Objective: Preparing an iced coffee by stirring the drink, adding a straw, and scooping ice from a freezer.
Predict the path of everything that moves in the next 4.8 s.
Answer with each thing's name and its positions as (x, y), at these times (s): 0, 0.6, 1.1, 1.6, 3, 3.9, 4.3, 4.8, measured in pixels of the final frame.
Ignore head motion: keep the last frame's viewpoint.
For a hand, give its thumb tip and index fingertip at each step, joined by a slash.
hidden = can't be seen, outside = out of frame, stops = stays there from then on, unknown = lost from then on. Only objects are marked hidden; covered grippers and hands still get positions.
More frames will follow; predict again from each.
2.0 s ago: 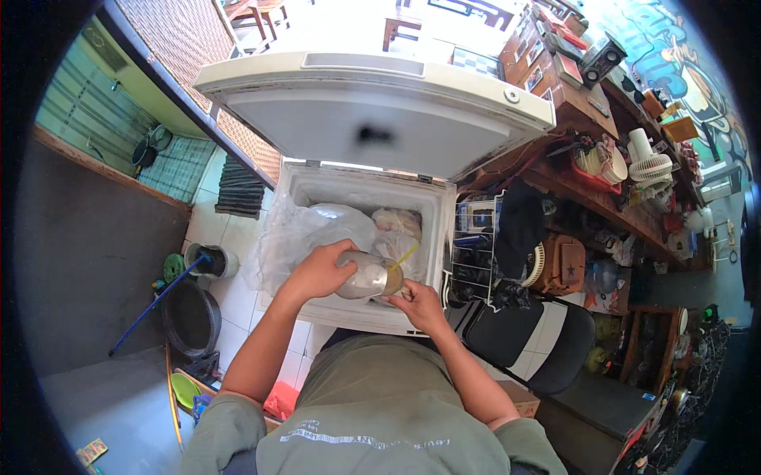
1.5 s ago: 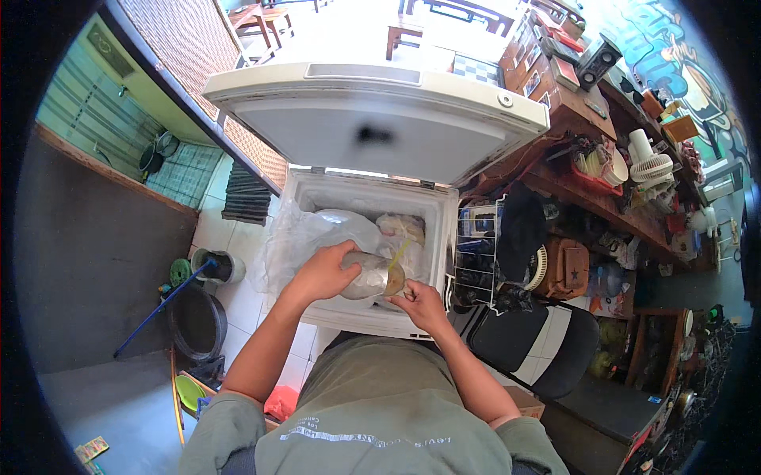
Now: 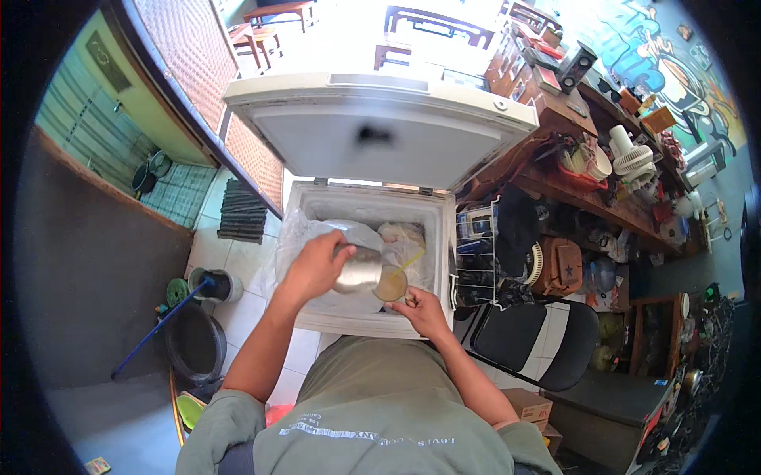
glass mug of coffee with yellow straw: (390, 283) (408, 289) (417, 302) (417, 301) (453, 286) (414, 276) (385, 277) (384, 279)
metal ice scoop: (359, 270) hidden hidden hidden hidden (332, 276) (350, 274) (361, 270)
left hand: (351, 251)/(341, 248) (341, 270)/(343, 266) (331, 246)/(331, 242) (347, 256)/(350, 250) (355, 281)/(357, 275) (336, 267)/(337, 262) (342, 261)/(342, 254) (350, 262)/(355, 252)
right hand: (389, 305)/(406, 306) (405, 310)/(410, 302) (411, 321)/(416, 314) (413, 320)/(419, 315) (450, 305)/(452, 296) (415, 297)/(417, 288) (386, 297)/(391, 286) (386, 300)/(395, 292)

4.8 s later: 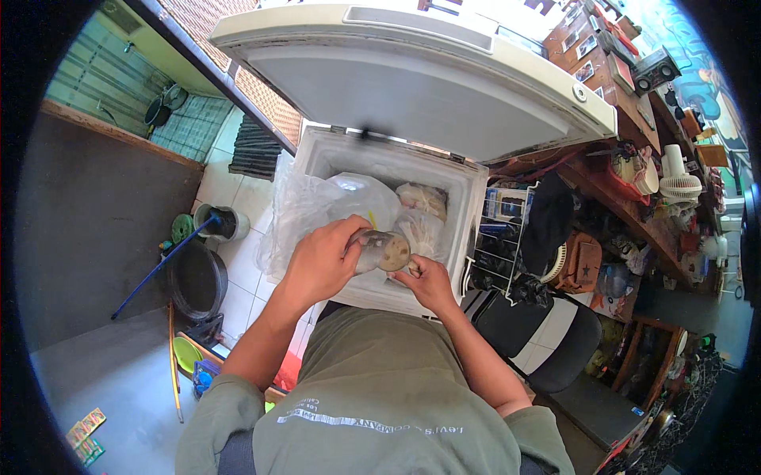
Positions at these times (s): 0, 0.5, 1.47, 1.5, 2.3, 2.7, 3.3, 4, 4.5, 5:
glass mug of coffee with yellow straw: (394, 252) (416, 242) (448, 249) (448, 248) (432, 250) (409, 250) (398, 254) (434, 248) (437, 249) (427, 245)
metal ice scoop: (367, 251) (343, 221) hidden hidden hidden hidden hidden hidden hidden hidden
left hand: (356, 239)/(364, 228) (337, 229)/(340, 214) (354, 250)/(352, 233) (355, 251)/(353, 235) (355, 259)/(353, 248) (354, 244)/(353, 238) (389, 258)/(399, 234) (351, 258)/(350, 230) (358, 262)/(361, 242) (357, 260)/(359, 253)
right hand: (392, 275)/(404, 267) (412, 265)/(422, 263) (442, 273)/(449, 272) (441, 272)/(449, 272) (428, 272)/(436, 269) (407, 272)/(417, 269) (396, 274)/(405, 266) (427, 268)/(434, 262) stops

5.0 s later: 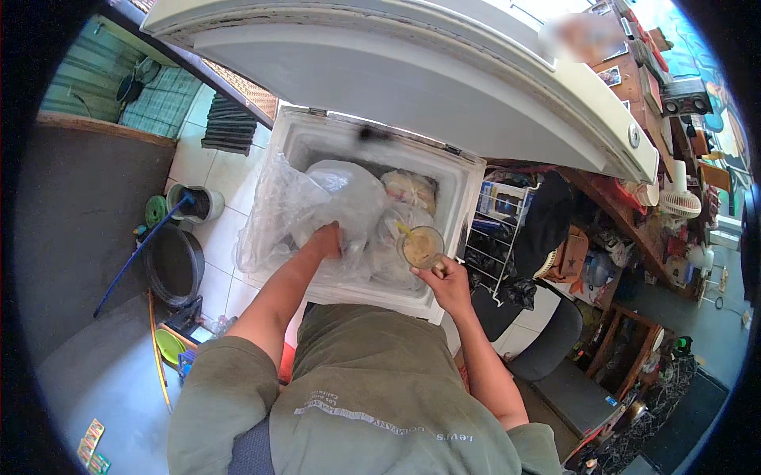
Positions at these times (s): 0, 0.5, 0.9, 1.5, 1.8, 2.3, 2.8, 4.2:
glass mug of coffee with yellow straw: (421, 247) (425, 252) (423, 251) (432, 253) (426, 250) (434, 260) (436, 263) (438, 254)
left hand: (343, 246)/(346, 238) (339, 229)/(340, 224) (342, 221)/(339, 221) (369, 234)/(363, 217) (353, 230)/(355, 213) (338, 205)/(338, 196) (349, 219)/(352, 213) (359, 227)/(361, 221)
right hand: (422, 273)/(429, 267) (420, 274)/(435, 279) (421, 275)/(443, 282) (424, 274)/(431, 269) (420, 273)/(429, 270) (428, 284)/(434, 276) (430, 287)/(438, 283) (435, 279)/(440, 270)

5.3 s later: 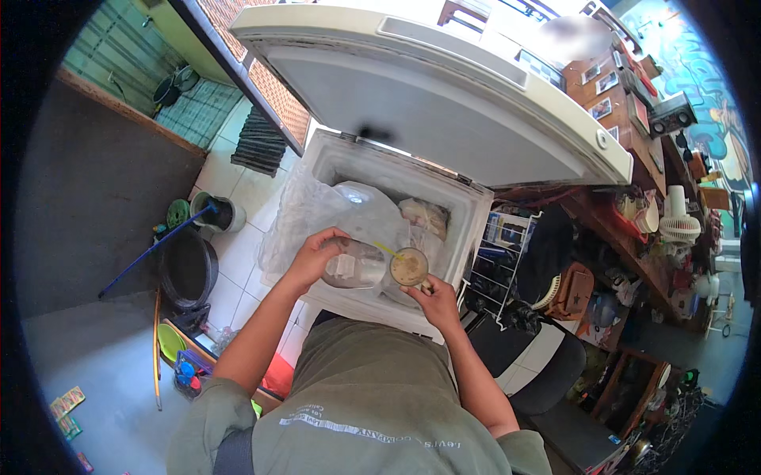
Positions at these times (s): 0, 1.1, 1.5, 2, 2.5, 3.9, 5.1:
glass mug of coffee with yellow straw: (409, 267) (412, 259) (452, 267) (455, 277) (456, 270) (453, 280) (453, 280)
metal ice scoop: (354, 265) (347, 255) (359, 239) hidden hidden hidden (368, 265)
left hand: (341, 249)/(349, 242) (328, 241)/(340, 228) (355, 243)/(359, 236) (368, 236)/(355, 234) (383, 253)/(377, 234) (387, 260)/(388, 248) (381, 251)/(381, 239)
right hand: (404, 290)/(412, 281) (409, 283)/(415, 273) (444, 288)/(452, 286) (448, 299)/(457, 299) (448, 292)/(452, 287) (443, 299)/(449, 298) (442, 297)/(454, 304)

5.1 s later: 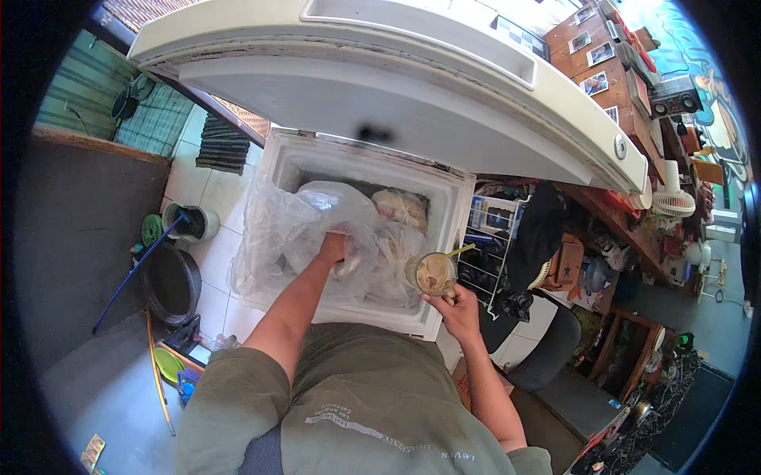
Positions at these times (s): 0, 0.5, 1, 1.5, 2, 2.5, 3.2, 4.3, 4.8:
glass mug of coffee with yellow straw: (433, 274) (428, 270) (426, 272) (429, 271) (415, 271) (403, 268) (367, 271) (358, 279) (406, 262)
left hand: (353, 243)/(351, 230) (319, 242)/(313, 235) (334, 245)/(323, 234) (335, 253)/(337, 243) (342, 264)/(341, 251) (325, 263)/(326, 254) (351, 281)/(346, 262) (351, 295)/(360, 273) (310, 240)/(306, 234)
right hand: (424, 295)/(438, 300) (420, 292)/(440, 300) (419, 295)/(436, 300) (419, 294)/(426, 288) (414, 294)/(419, 284) (400, 293)/(404, 281) (369, 296)/(380, 287) (360, 305)/(366, 291) (400, 288)/(410, 281)

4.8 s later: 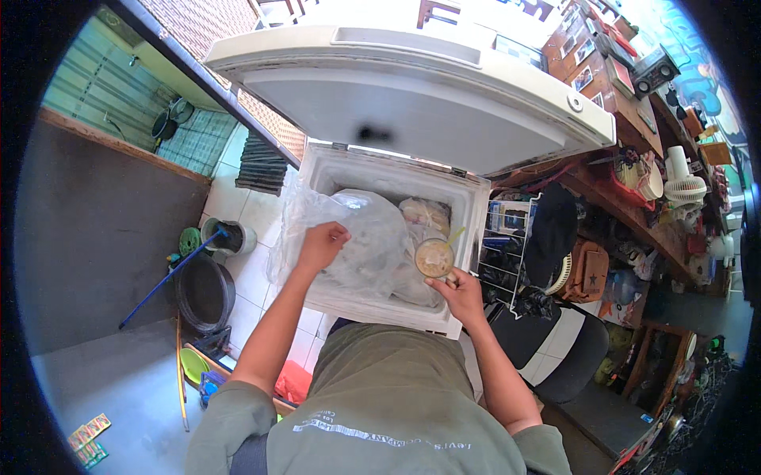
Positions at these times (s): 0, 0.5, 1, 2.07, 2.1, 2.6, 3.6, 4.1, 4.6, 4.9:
glass mug of coffee with yellow straw: (434, 259) (445, 271) (448, 263) (448, 265) (448, 264) (451, 265) (445, 263) (439, 262) (450, 267) (450, 266)
left hand: (349, 239)/(346, 234) (355, 272)/(356, 248) (357, 275)/(361, 262) (374, 256)/(373, 247) (375, 257)/(374, 247) (377, 258)/(375, 254) (377, 270)/(374, 266) (380, 268)/(375, 263) (384, 276)/(380, 272) (377, 269)/(377, 262)
right hand: (428, 282)/(437, 278) (438, 292)/(444, 282) (441, 286)/(448, 279) (444, 286)/(450, 277) (445, 287)/(451, 277) (444, 287)/(451, 280) (440, 285)/(447, 282) (436, 285)/(451, 288) (441, 290)/(450, 287) (443, 288)/(455, 288)

